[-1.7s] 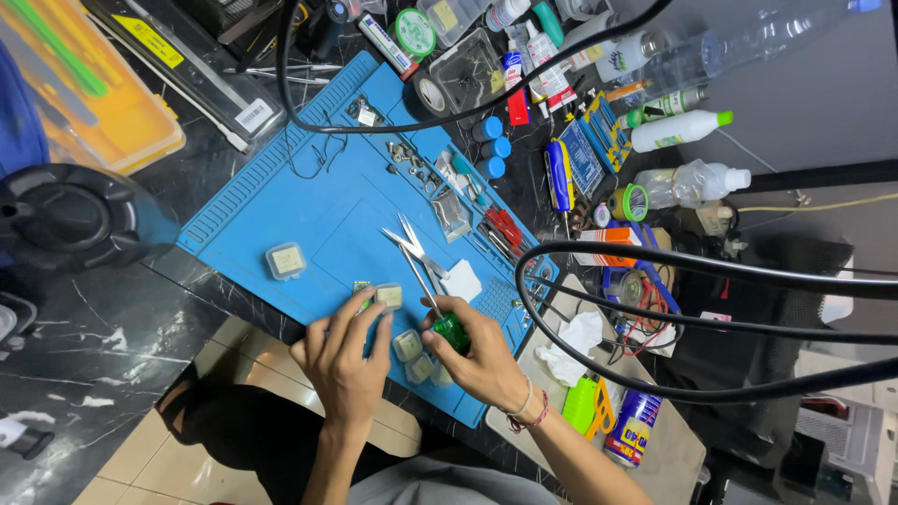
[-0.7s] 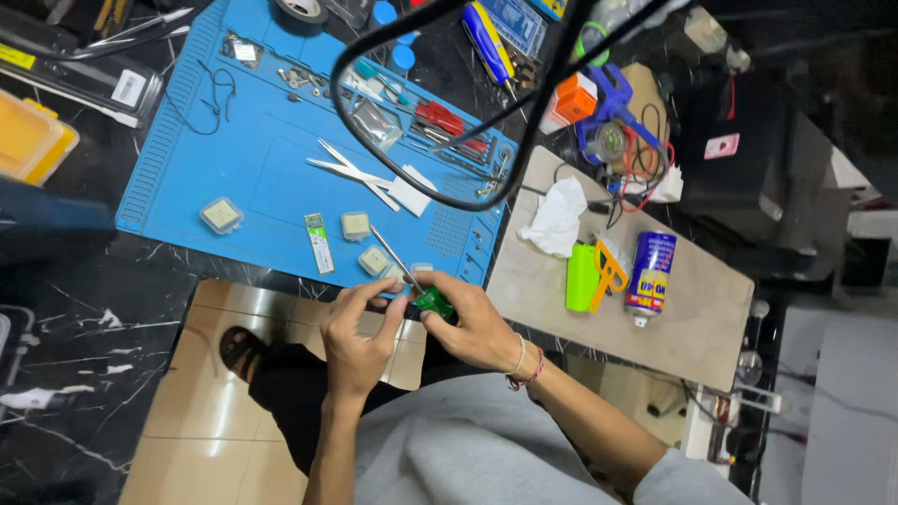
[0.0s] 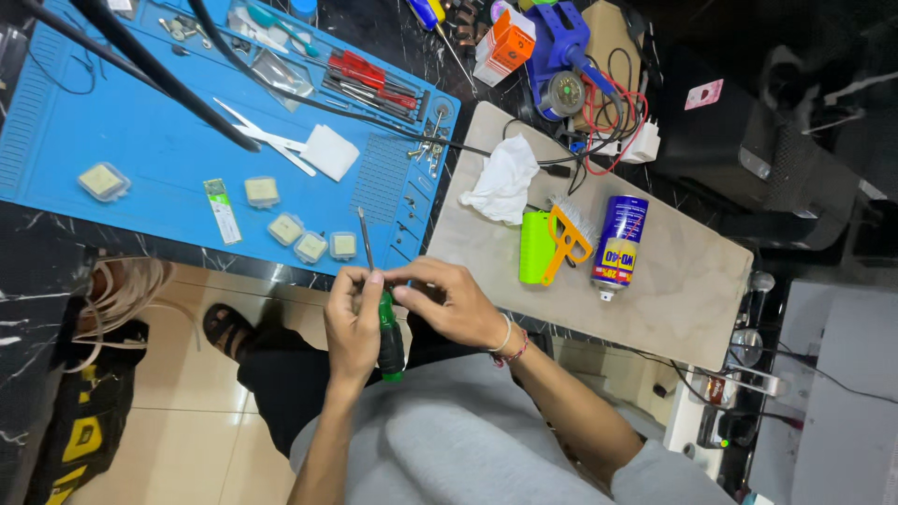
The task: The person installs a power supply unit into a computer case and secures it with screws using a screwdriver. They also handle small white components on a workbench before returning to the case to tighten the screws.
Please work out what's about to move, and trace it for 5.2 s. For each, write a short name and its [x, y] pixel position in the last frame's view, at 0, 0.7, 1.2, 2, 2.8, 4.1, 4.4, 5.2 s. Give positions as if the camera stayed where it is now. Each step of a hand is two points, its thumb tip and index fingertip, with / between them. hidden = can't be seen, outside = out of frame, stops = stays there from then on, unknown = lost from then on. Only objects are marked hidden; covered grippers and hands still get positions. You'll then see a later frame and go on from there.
green and black screwdriver: [383, 302] [401, 306] [405, 281] [389, 283] [393, 285] [407, 327] [410, 327] [353, 370]
left hand: [372, 277]/[377, 290] [393, 284]/[402, 288] [398, 259]/[408, 263] [379, 263]/[389, 268] [384, 265]/[395, 269] [419, 307]/[426, 303] [420, 306]/[429, 303] [367, 348]/[376, 351]
right hand: [396, 290]/[381, 276] [441, 179]/[435, 156] [435, 186]/[431, 175] [424, 208]/[418, 201] [412, 198]/[415, 199] [440, 235]/[434, 233] [439, 236]/[436, 229] [401, 285]/[394, 277]

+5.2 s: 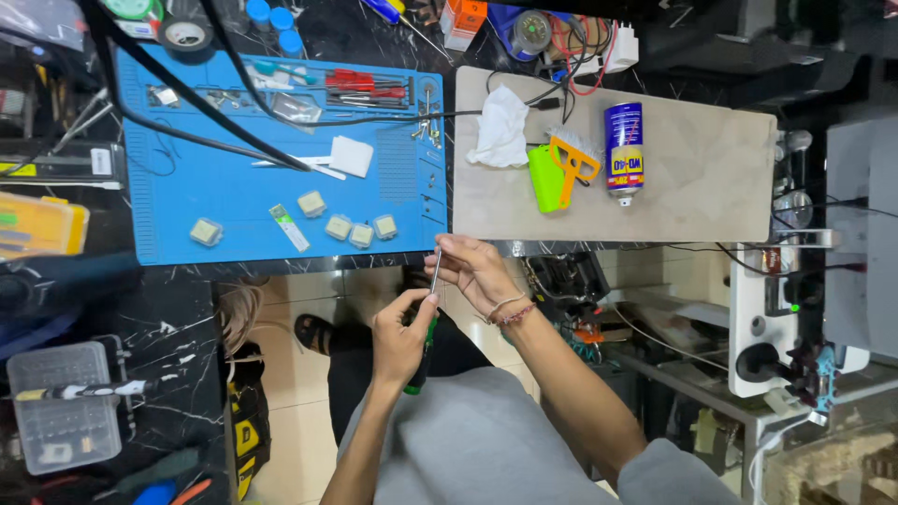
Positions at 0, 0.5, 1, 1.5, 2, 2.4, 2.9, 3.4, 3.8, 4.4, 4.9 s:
green and black screwdriver: [427, 317] [441, 281] [431, 274] [433, 271] [435, 272] [434, 272] [434, 271] [429, 284] [398, 348] outside outside
left hand: [432, 298]/[440, 299] [441, 265]/[447, 260] [430, 261]/[436, 256] [431, 256]/[437, 252] [432, 258]/[438, 253] [431, 258]/[437, 253] [432, 256]/[438, 253] [427, 269]/[432, 263] [392, 329]/[398, 320] outside outside
right hand: [443, 243]/[435, 240] [448, 199]/[435, 207] [430, 205]/[430, 201] [456, 193]/[447, 186] [458, 193]/[447, 199] [429, 196]/[428, 192] [463, 177]/[443, 181] [449, 177]/[439, 196] [362, 247]/[357, 266] outside outside

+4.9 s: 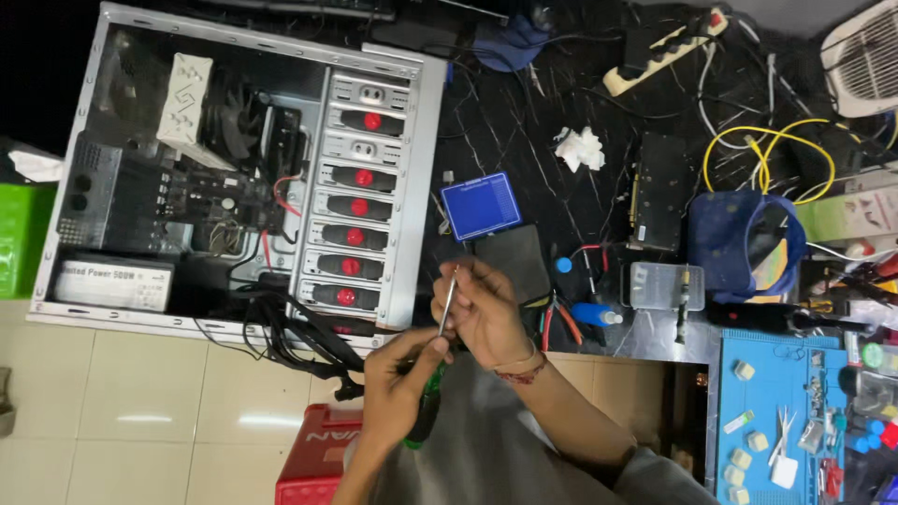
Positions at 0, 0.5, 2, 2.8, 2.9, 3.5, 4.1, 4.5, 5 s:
green and black screwdriver: [435, 361] [287, 320] outside [93, 272] [99, 272] [106, 269] [97, 260] [101, 261] [104, 264]
small metal screw: hidden hidden [83, 274] [171, 273] [173, 275] [177, 273] [111, 247] [148, 260] [159, 268]
left hand: [442, 341]/[450, 335] [293, 302]/[314, 314] outside [72, 279]/[82, 257] [79, 275]/[85, 256] [86, 272]/[91, 253] [58, 262]/[65, 222] [55, 264]/[63, 242] [54, 238]/[88, 253]
right hand: [461, 273]/[441, 272] [306, 234]/[301, 241] [79, 274]/[86, 269] [155, 277]/[175, 268] [156, 279]/[178, 270] [154, 279]/[177, 269] [163, 278]/[175, 268] [157, 274]/[169, 264] [134, 272]/[140, 264]

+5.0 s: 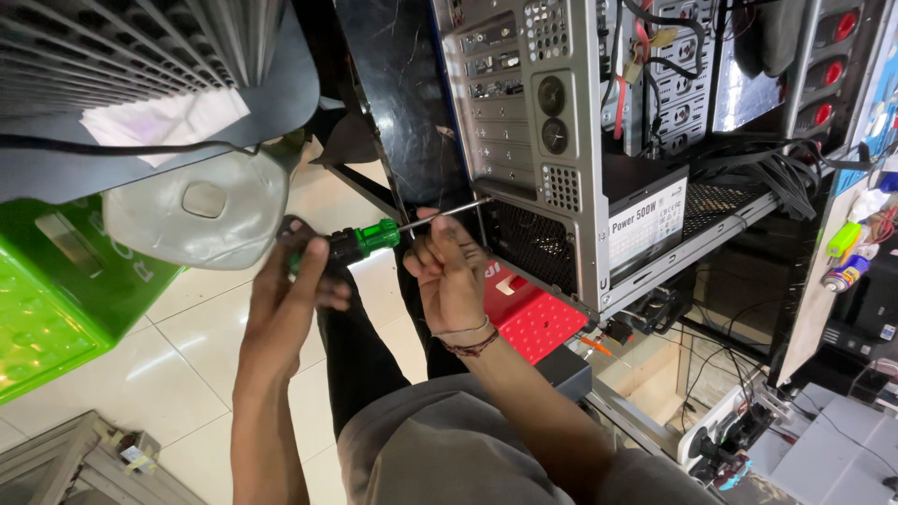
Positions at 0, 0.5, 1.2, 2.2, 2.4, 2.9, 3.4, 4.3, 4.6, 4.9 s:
left hand: [318, 233]/[319, 233] [304, 252]/[293, 243] [329, 249]/[320, 247] [344, 265]/[317, 284] [284, 241]/[290, 226] [289, 232]/[294, 232] [291, 244]/[293, 226] [341, 277]/[308, 249] [344, 276]/[315, 254] [350, 250]/[330, 225]

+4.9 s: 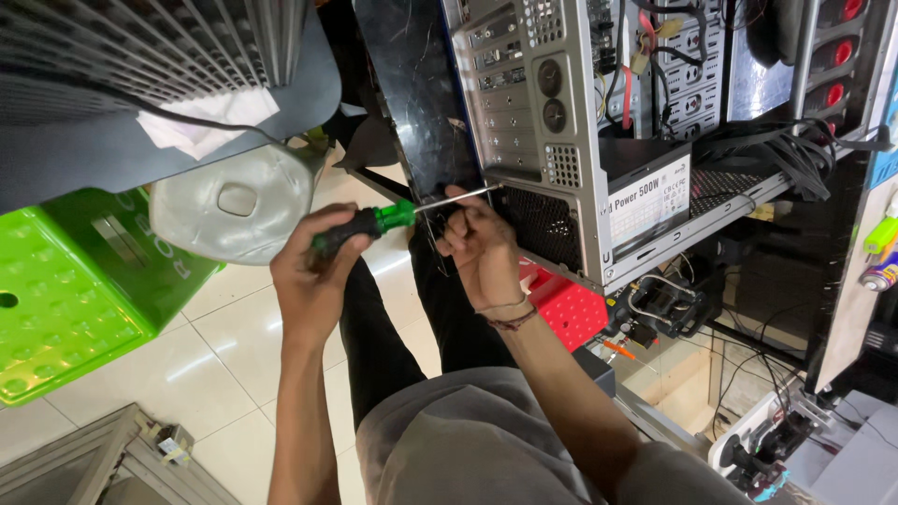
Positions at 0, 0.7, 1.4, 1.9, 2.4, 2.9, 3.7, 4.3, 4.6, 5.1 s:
green and black screwdriver: [401, 213] [364, 263] [378, 263] [390, 264] [394, 284] [441, 314] [456, 315] [457, 317] [463, 322] [460, 310]
small metal screw: hidden hidden [468, 212] [476, 208] [485, 236] [555, 272] [570, 273] stops
left hand: [368, 236]/[350, 213] [326, 295]/[305, 276] [337, 294]/[323, 275] [351, 295]/[341, 276] [358, 321]/[342, 306] [399, 353]/[383, 335] [416, 355]/[398, 339] [415, 373]/[352, 330] [377, 356]/[380, 347] [389, 350]/[378, 382]
right hand: [467, 215]/[448, 192] [472, 214]/[450, 201] [477, 212]/[459, 195] [483, 211]/[472, 198] [493, 235]/[481, 232] [556, 280]/[527, 270] [570, 285]/[541, 270] [520, 293]/[501, 288] [507, 303]/[512, 336] [506, 295]/[509, 330]

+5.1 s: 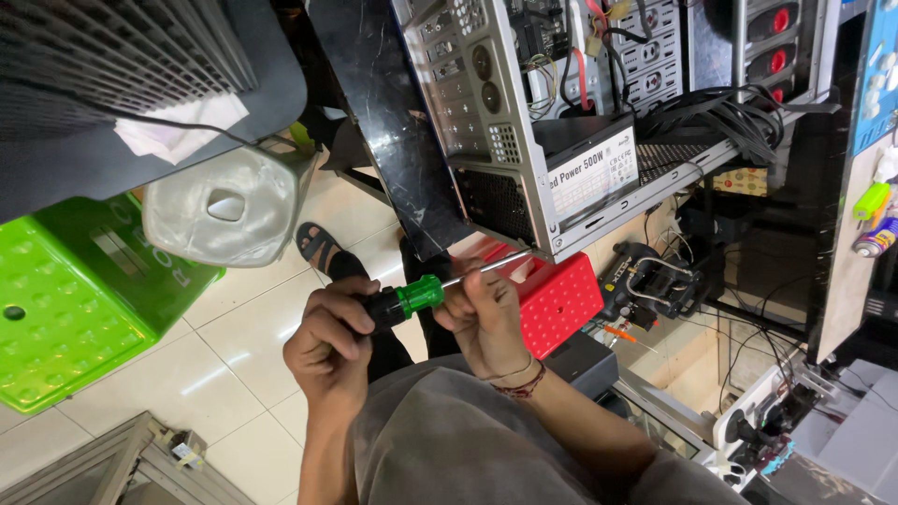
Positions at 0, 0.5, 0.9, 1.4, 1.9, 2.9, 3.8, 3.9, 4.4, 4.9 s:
green and black screwdriver: [428, 290] [428, 294] [426, 292] [421, 289] [423, 293] [429, 294] [429, 292] [430, 291] [343, 324] [351, 314]
left hand: [362, 331]/[349, 359] [380, 330]/[363, 350] [384, 334]/[352, 320] [356, 320]/[354, 307] [340, 321]/[337, 278] [383, 330]/[381, 336] [409, 328]/[391, 289] [408, 326]/[390, 288] [313, 355]/[301, 328] [323, 347]/[312, 320]
right hand: [473, 274]/[480, 309] [472, 276]/[455, 279] [478, 264]/[484, 289] [480, 271]/[462, 268] [482, 274]/[462, 272] [489, 274]/[496, 305] [485, 278]/[466, 265] [484, 288]/[473, 260] [465, 250]/[449, 233] [453, 247]/[437, 232]

